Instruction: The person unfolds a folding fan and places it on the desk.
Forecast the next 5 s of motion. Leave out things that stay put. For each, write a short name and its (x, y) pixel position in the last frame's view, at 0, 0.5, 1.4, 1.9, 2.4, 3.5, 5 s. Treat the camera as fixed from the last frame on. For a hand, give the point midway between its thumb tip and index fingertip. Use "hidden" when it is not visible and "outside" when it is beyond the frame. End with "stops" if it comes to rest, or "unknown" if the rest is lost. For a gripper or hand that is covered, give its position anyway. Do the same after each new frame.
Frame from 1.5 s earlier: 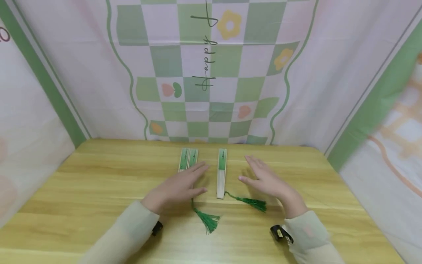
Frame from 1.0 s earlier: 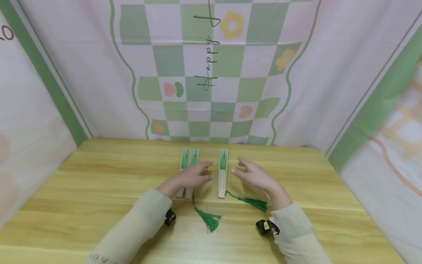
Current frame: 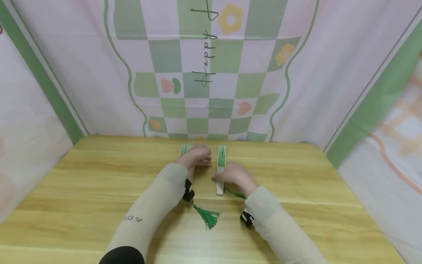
green folding fan with tassel: (221, 169) (221, 168) (217, 168) (218, 167) (213, 169) (214, 171) (214, 162)
left hand: (218, 153) (220, 155) (219, 157) (220, 155) (216, 159) (217, 164) (212, 161)

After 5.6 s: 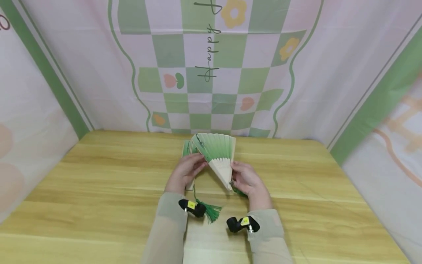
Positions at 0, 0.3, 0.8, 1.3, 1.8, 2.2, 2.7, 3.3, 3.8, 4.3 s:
green folding fan with tassel: (218, 155) (219, 154) (221, 152) (223, 151) (225, 149) (227, 147) (229, 146) (230, 146) (231, 145) (233, 144)
right hand: (237, 163) (240, 161) (245, 159) (248, 158) (252, 156) (255, 156) (257, 156) (260, 157) (262, 158) (265, 158)

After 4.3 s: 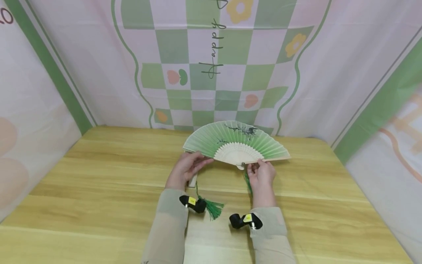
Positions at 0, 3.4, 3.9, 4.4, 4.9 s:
green folding fan with tassel: (236, 142) (302, 159) stops
left hand: (213, 155) (265, 160) (261, 161) (244, 160) (211, 151)
right hand: (268, 157) (339, 170) unknown

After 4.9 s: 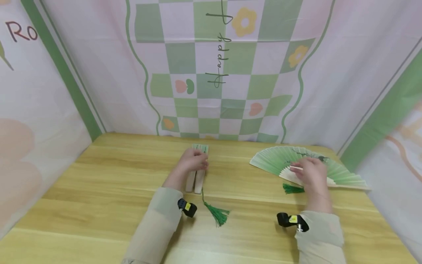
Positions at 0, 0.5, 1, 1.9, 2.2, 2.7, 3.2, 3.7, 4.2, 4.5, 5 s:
green folding fan with tassel: (201, 169) (201, 169) (201, 169) (202, 168) (201, 169) (202, 167) (208, 166) (220, 166) (219, 170) stops
left hand: (216, 157) (210, 160) (209, 161) (208, 163) (207, 165) (208, 163) (214, 161) (225, 159) stops
right hand: (310, 158) (262, 153) (225, 161) (216, 162) (216, 164) (217, 165) (220, 168) (232, 167) (231, 172) stops

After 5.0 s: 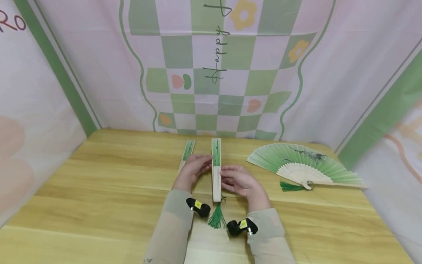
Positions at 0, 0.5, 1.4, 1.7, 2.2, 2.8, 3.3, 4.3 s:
green folding fan with tassel: (217, 169) (216, 166) (216, 160) (218, 158) (220, 156) (222, 154) (225, 151) (231, 146)
left hand: (222, 157) (220, 155) (217, 155) (216, 155) (215, 154) (212, 156) (212, 156) (209, 157)
right hand: (228, 172) (227, 170) (233, 167) (236, 164) (239, 163) (243, 161) (248, 159) (259, 158)

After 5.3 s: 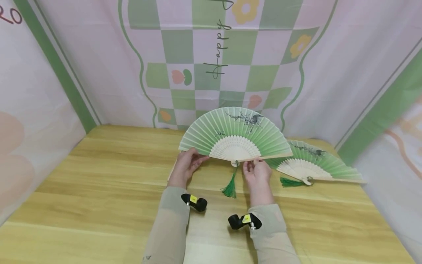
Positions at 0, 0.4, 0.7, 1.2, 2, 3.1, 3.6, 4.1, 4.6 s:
green folding fan with tassel: (235, 136) (237, 134) (239, 135) (244, 132) (237, 155) (232, 177) stops
left hand: (210, 152) (210, 152) (212, 149) (215, 143) (201, 159) (187, 182) (183, 185) (179, 181) (176, 159)
right hand: (265, 155) (270, 155) (271, 153) (283, 151) (273, 169) (275, 190) (285, 195) (285, 198) (266, 174)

